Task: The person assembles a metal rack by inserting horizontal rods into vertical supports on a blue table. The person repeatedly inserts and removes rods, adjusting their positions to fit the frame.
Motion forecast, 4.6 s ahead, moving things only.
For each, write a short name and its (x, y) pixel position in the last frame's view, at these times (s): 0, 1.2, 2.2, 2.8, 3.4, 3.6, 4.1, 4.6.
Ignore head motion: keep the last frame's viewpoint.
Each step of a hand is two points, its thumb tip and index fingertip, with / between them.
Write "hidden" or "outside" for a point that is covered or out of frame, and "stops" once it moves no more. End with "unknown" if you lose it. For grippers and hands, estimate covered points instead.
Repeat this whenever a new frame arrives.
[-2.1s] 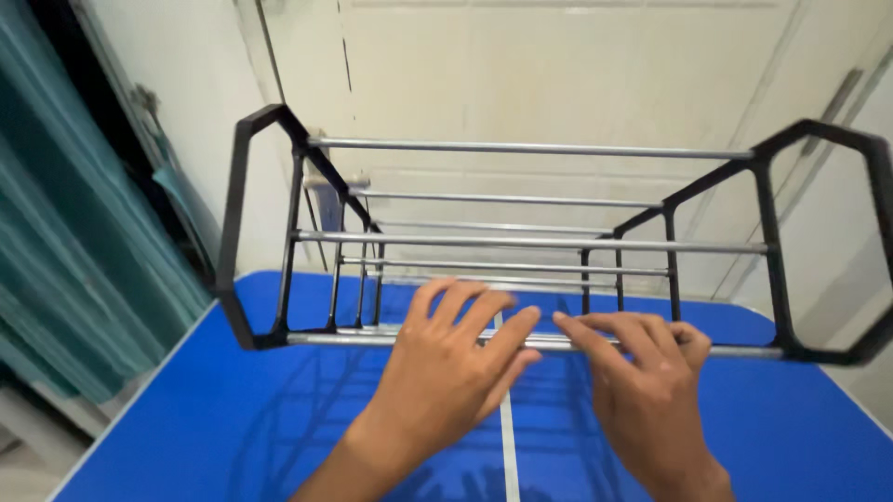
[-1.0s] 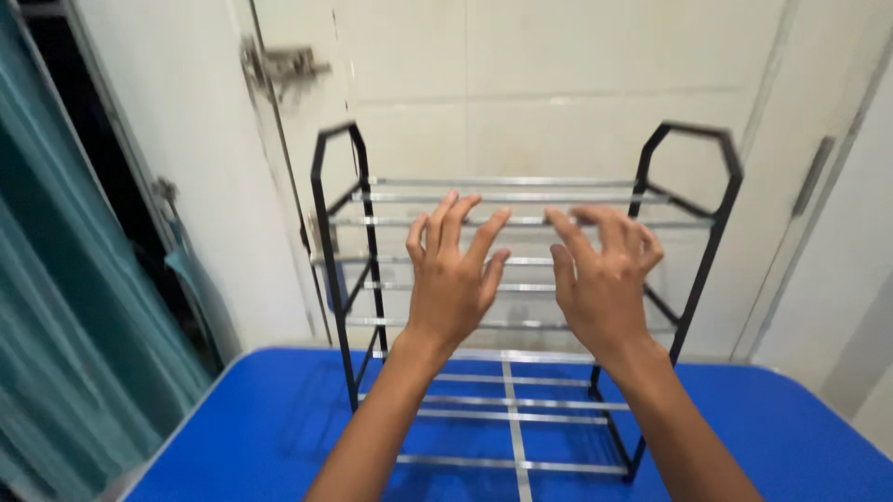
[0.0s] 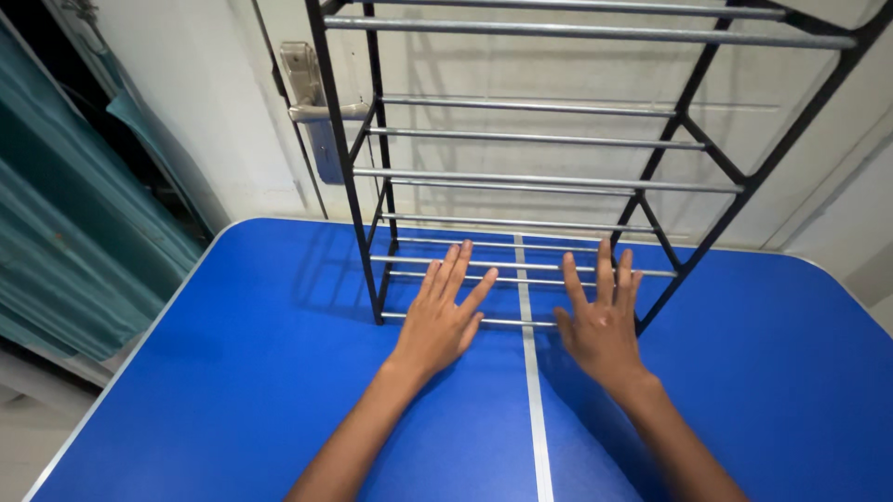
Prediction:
black-sided metal shoe rack: (527, 160) (517, 151) (517, 151) (551, 152) (589, 160) (591, 153) (588, 134) (575, 149)
left hand: (482, 317)/(495, 266) (474, 310)/(474, 262) (437, 268)/(415, 219) (391, 204)/(362, 164) (538, 268)/(519, 240) (532, 265)/(515, 244) (484, 255)/(446, 231) (446, 231)/(402, 206)
right hand: (555, 313)/(564, 257) (569, 308)/(578, 254) (549, 300)/(564, 239) (608, 220)/(634, 162) (680, 198)/(689, 165) (702, 197)/(717, 176) (823, 93)/(818, 58) (748, 110)/(739, 105)

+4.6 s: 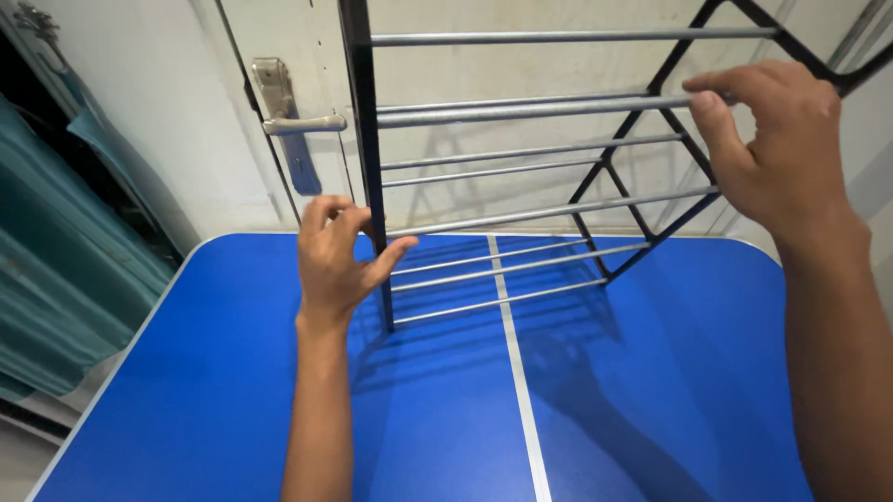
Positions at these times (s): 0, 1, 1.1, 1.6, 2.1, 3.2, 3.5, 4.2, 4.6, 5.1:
black-sided metal shoe rack: (544, 146) (422, 194) (421, 194) (441, 173) (510, 248) (485, 340) (483, 351) (493, 357) (481, 354) (478, 358)
silver metal rod: (488, 257) (449, 184) (454, 185) (468, 176) (485, 161) (457, 202) (461, 216) (477, 212) (479, 216) (484, 217)
left hand: (416, 236)/(368, 212) (357, 257)/(301, 267) (332, 255)/(281, 271) (375, 243)/(333, 259) (494, 382)/(467, 379) (426, 453)/(455, 405) (435, 479)/(456, 424) (352, 271)/(341, 228) (353, 271)/(342, 225) (350, 273)/(339, 220)
right hand: (710, 104)/(701, 99) (461, 352)/(427, 320) (432, 363)/(401, 329) (473, 318)/(463, 256) (550, 282)/(561, 215) (629, 444)/(567, 401) (606, 493)/(564, 427) (362, 228)/(362, 210) (355, 223)/(365, 220) (353, 224)/(366, 220)

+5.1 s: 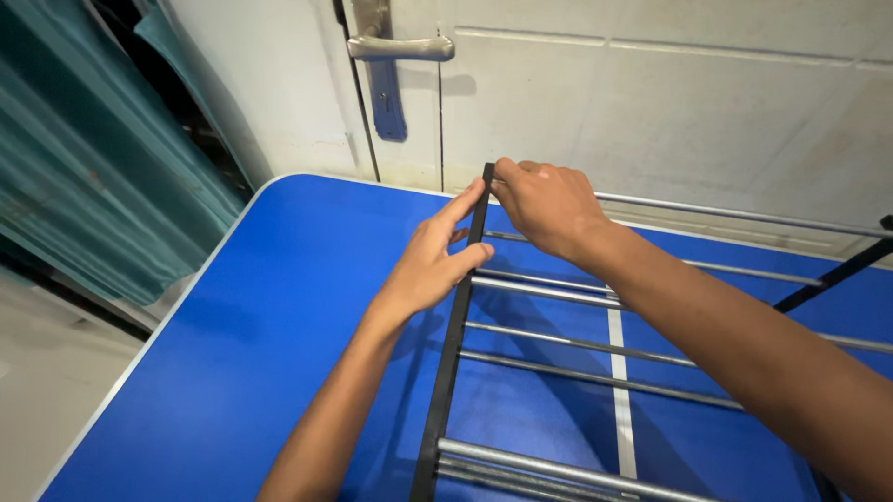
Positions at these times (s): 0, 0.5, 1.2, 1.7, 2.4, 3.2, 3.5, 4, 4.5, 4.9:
black-sided metal shoe rack: (653, 397) (651, 398) (655, 402) (682, 416) (836, 476) (836, 476) (836, 476) (791, 447) (786, 446) (769, 444)
silver metal rod: (689, 208) (684, 208) (686, 203) (714, 214) (742, 187) (742, 187) (706, 194) (689, 201) (680, 202) (672, 201)
left hand: (488, 250)/(479, 179) (486, 250)/(477, 179) (489, 250)/(482, 177) (511, 248)/(492, 187) (762, 246)/(794, 173) outside outside outside (887, 254)/outside outside
right hand: (494, 187)/(506, 183) (491, 184)/(513, 186) (512, 190)/(517, 173) (522, 203)/(523, 169) (809, 217)/(839, 130) outside outside outside outside outside

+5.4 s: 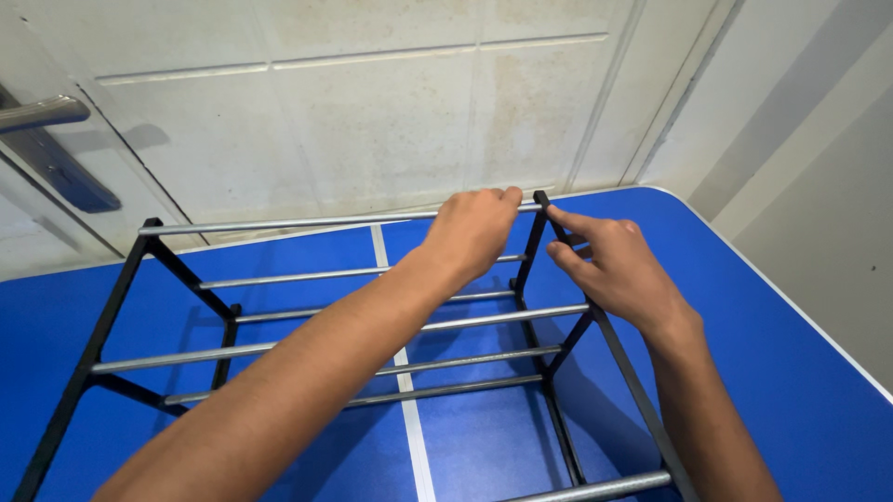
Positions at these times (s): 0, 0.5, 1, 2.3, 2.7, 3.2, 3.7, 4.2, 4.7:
silver metal rod: (342, 219) (332, 214) (341, 218) (334, 203) (357, 172) (426, 139) (471, 109) (593, 188) (647, 293)
left hand: (504, 215)/(506, 205) (492, 219)/(502, 202) (492, 221)/(500, 204) (501, 223)/(502, 213) (509, 206)/(512, 190) (545, 197)/(562, 171) (557, 216)/(585, 189) (556, 274)/(596, 256) (550, 275)/(574, 261)
right hand: (552, 246)/(551, 206) (549, 245)/(550, 206) (551, 247)/(551, 208) (548, 246)/(546, 206) (549, 236)/(561, 182) (610, 205)/(611, 196) (585, 232)/(591, 216) (671, 288)/(673, 280) (667, 337)/(663, 323)

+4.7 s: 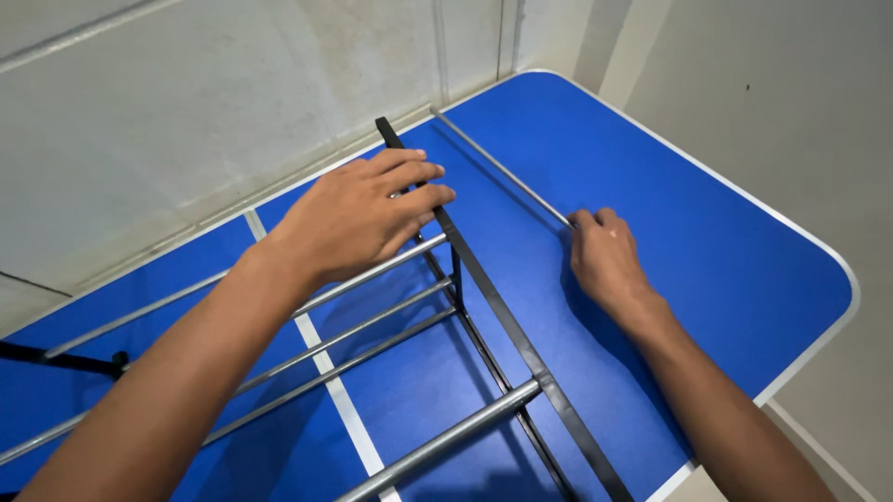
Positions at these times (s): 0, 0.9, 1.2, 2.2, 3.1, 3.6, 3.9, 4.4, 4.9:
black-sided metal shoe rack: (321, 425) (321, 425) (321, 425) (274, 400) (260, 430) (247, 425) stops
silver metal rod: (537, 199) (453, 220) (453, 220) (453, 220) (453, 220) (453, 220) (453, 220) (462, 213) (447, 278)
left hand: (423, 219)/(444, 194) (443, 208)/(437, 161) (403, 230)/(386, 214) (380, 211)/(371, 190) (395, 207)/(372, 203) (397, 212)/(376, 202) (395, 212)/(375, 200) (419, 220)/(400, 200) (424, 204)/(406, 187)
right hand: (578, 232)/(573, 219) (494, 225)/(477, 174) (434, 268)/(423, 212) (398, 230)/(389, 192) (418, 254)/(399, 184) (410, 254)/(397, 186) (522, 119)/(530, 108) (513, 215)/(510, 201) (467, 272)/(461, 250)

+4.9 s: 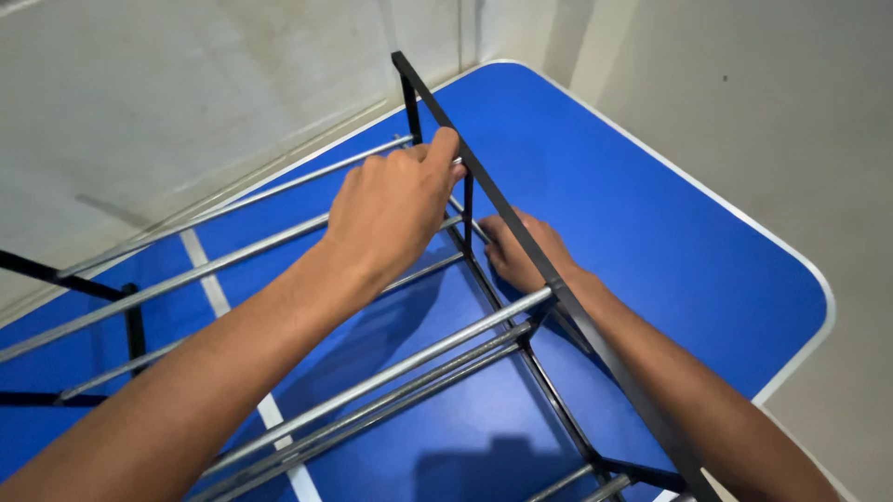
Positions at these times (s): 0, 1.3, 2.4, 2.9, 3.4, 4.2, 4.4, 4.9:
silver metal rod: (491, 243) (470, 218) (461, 220) stops
left hand: (463, 170)/(444, 153) (431, 171)/(416, 152) (433, 173)/(417, 154) (437, 169)/(416, 149) (438, 165)/(419, 152) (428, 176)/(399, 151) (412, 182)/(374, 126) (63, 355)/(9, 316)
right hand: (488, 247)/(481, 225) (470, 225)/(476, 202) (476, 171)/(476, 154) (457, 209)/(442, 149) (459, 206)/(441, 147) (448, 206)/(434, 136) (447, 206)/(431, 133) (277, 343)/(189, 282)

